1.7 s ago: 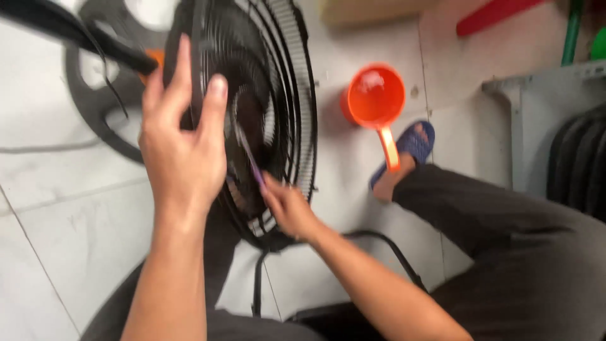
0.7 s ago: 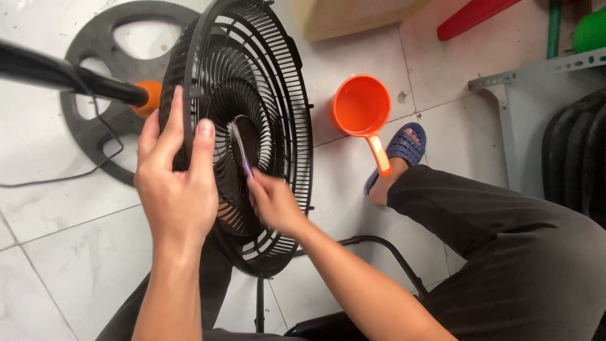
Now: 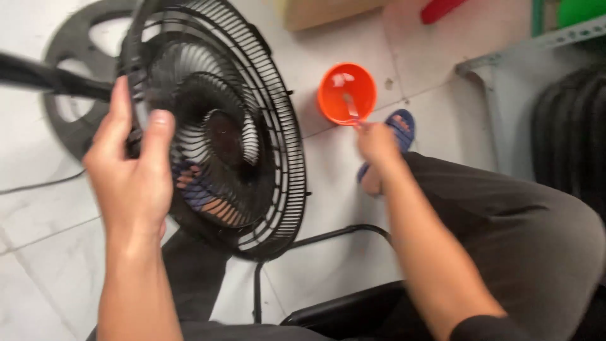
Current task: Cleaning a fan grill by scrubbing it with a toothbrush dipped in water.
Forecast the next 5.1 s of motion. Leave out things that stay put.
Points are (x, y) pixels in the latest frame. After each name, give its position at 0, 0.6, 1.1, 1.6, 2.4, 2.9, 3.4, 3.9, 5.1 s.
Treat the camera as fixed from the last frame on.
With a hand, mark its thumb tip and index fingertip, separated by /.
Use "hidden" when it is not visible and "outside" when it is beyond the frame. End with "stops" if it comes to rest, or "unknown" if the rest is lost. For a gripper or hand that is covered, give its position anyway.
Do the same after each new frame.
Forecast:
black round fan grill: (216, 128) (217, 111) (219, 115) (237, 148) (215, 156) (215, 154) (207, 123) (217, 117) (208, 127)
purple-handled toothbrush: (356, 117) (360, 110) (364, 110) (258, 178) (252, 191) (279, 209) (271, 134) (359, 106) (239, 167)
left hand: (163, 112)/(121, 75) (162, 165)/(103, 142) (187, 158)/(129, 100) (220, 132)/(185, 86) (171, 98)/(138, 79) (137, 88)/(99, 87) (215, 182)/(128, 146) (195, 150)/(130, 104) (163, 154)/(112, 95)
right hand: (359, 126)/(360, 137) (369, 119)/(369, 124) (370, 115)/(368, 113) (269, 192)/(264, 174) (264, 210)/(258, 194) (290, 234)/(279, 218) (275, 167)/(259, 152) (360, 111)/(362, 115) (259, 183)/(247, 170)

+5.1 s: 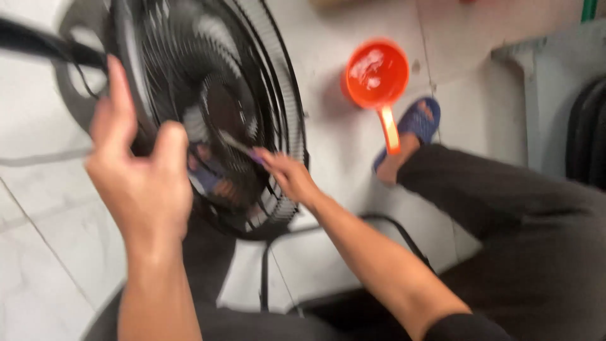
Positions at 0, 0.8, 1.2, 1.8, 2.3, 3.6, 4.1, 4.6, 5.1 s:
black round fan grill: (216, 106) (216, 108) (224, 103) (220, 129) (238, 158) (233, 116) (235, 124) (227, 119) (236, 111)
purple-handled toothbrush: (250, 152) (236, 143) (233, 115) (300, 186) (302, 173) (391, 97) (253, 167) (258, 164) (263, 153)
left hand: (167, 134)/(111, 65) (174, 135)/(123, 68) (195, 143)/(147, 79) (153, 98)/(102, 83) (189, 182)/(129, 141) (154, 105)/(121, 67) (157, 100)/(136, 64) (163, 102)/(145, 65) (180, 105)/(163, 64)
right hand: (269, 169)/(257, 155) (252, 167)/(245, 145) (241, 145)/(232, 127) (304, 209)/(297, 187) (303, 196)/(295, 168) (394, 106)/(396, 117) (269, 190)/(262, 172) (273, 184)/(264, 166) (287, 165)/(275, 152)

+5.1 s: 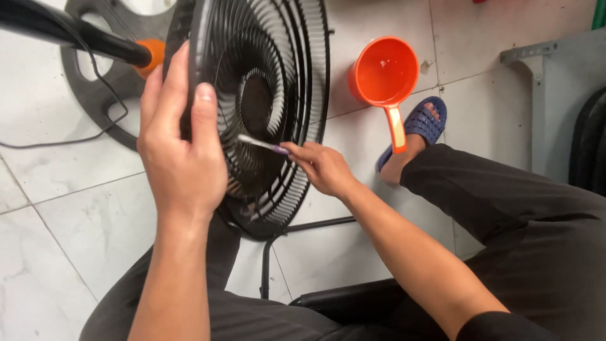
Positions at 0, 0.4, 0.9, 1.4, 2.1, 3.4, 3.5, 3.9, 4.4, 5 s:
black round fan grill: (256, 102) (247, 106) (245, 100) (244, 100) (242, 100) (276, 99) (276, 102) (273, 98) (276, 146) (285, 130)
purple-handled toothbrush: (272, 147) (272, 149) (269, 153) (275, 142) (268, 156) (277, 147) (281, 147) (290, 135) (286, 159) (286, 170)
left hand: (201, 94)/(185, 51) (203, 96)/(178, 53) (190, 97)/(170, 54) (200, 103)/(179, 59) (197, 98)/(178, 54) (242, 117)/(231, 75) (242, 118)/(232, 75) (239, 115)/(225, 73) (237, 114)/(217, 82) (255, 128)/(222, 80)
right hand: (296, 160)/(284, 146) (294, 163)/(282, 147) (288, 167)/(277, 153) (296, 149)/(284, 138) (283, 169)/(275, 154) (297, 152)/(287, 150) (300, 149)/(290, 147) (321, 147)/(304, 132) (323, 175)/(305, 160) (298, 180)/(305, 183)

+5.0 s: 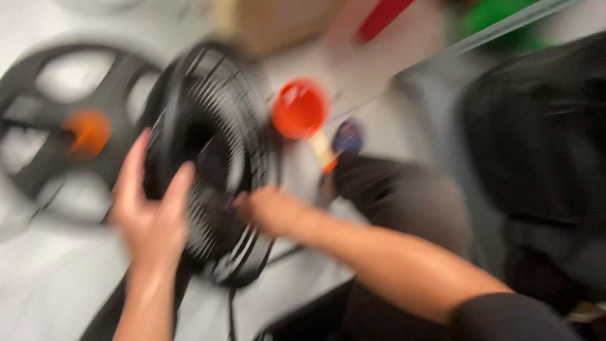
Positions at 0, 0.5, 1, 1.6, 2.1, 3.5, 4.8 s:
black round fan grill: (210, 166) (208, 149) (212, 147) (199, 155) (199, 156) (195, 162) (199, 157)
purple-handled toothbrush: (230, 205) (225, 208) (228, 200) (233, 191) (231, 197) (234, 196) (236, 190)
left hand: (183, 169)/(147, 136) (166, 173)/(136, 150) (187, 177)/(152, 143) (178, 172)/(143, 142) (172, 166)/(138, 137) (176, 167)/(141, 139) (179, 168)/(145, 140)
right hand: (242, 211)/(250, 213) (238, 208)/(227, 204) (246, 208)/(240, 205) (259, 204)/(246, 189) (263, 211)/(239, 197) (263, 203)/(245, 192) (263, 192)/(246, 184)

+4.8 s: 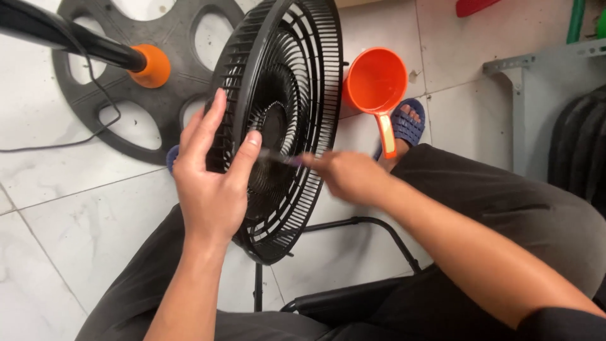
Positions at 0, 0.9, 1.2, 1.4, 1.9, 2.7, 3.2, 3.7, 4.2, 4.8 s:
black round fan grill: (275, 125) (275, 125) (273, 126) (272, 124) (273, 123) hidden hidden hidden (304, 114) (287, 126)
purple-handled toothbrush: (290, 160) (286, 162) (287, 156) (293, 158) (287, 160) (278, 159) (269, 168) (269, 162) (275, 159) (276, 170)
right hand: (318, 169)/(301, 155) (326, 171)/(300, 159) (324, 169)/(302, 157) (320, 171)/(303, 155) (316, 180)/(299, 158) (307, 183)/(285, 164) (299, 189)/(276, 168) (306, 194)/(276, 165) (306, 186)/(282, 159) (298, 184)/(281, 172)

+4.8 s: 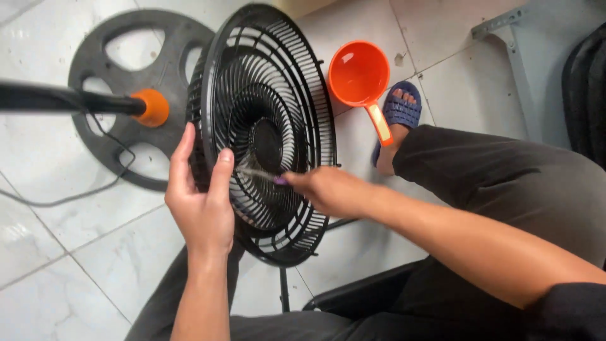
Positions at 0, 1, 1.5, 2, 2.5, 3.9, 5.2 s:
black round fan grill: (263, 137) (261, 137) (263, 139) (263, 126) (263, 127) (243, 143) (269, 141)
purple-handled toothbrush: (273, 178) (280, 169) (280, 168) (285, 160) (280, 162) (369, 95) (290, 179)
left hand: (224, 153)/(191, 128) (232, 153)/(194, 124) (234, 157)/(198, 127) (251, 201)/(223, 177) (242, 196)/(211, 172) (205, 156)/(170, 135) (244, 183)/(191, 170)
right hand: (295, 187)/(278, 179) (305, 180)/(296, 176) (307, 178)/(297, 173) (316, 170)/(297, 158) (308, 180)/(291, 162) (394, 112)/(385, 111) (294, 193)/(281, 194)

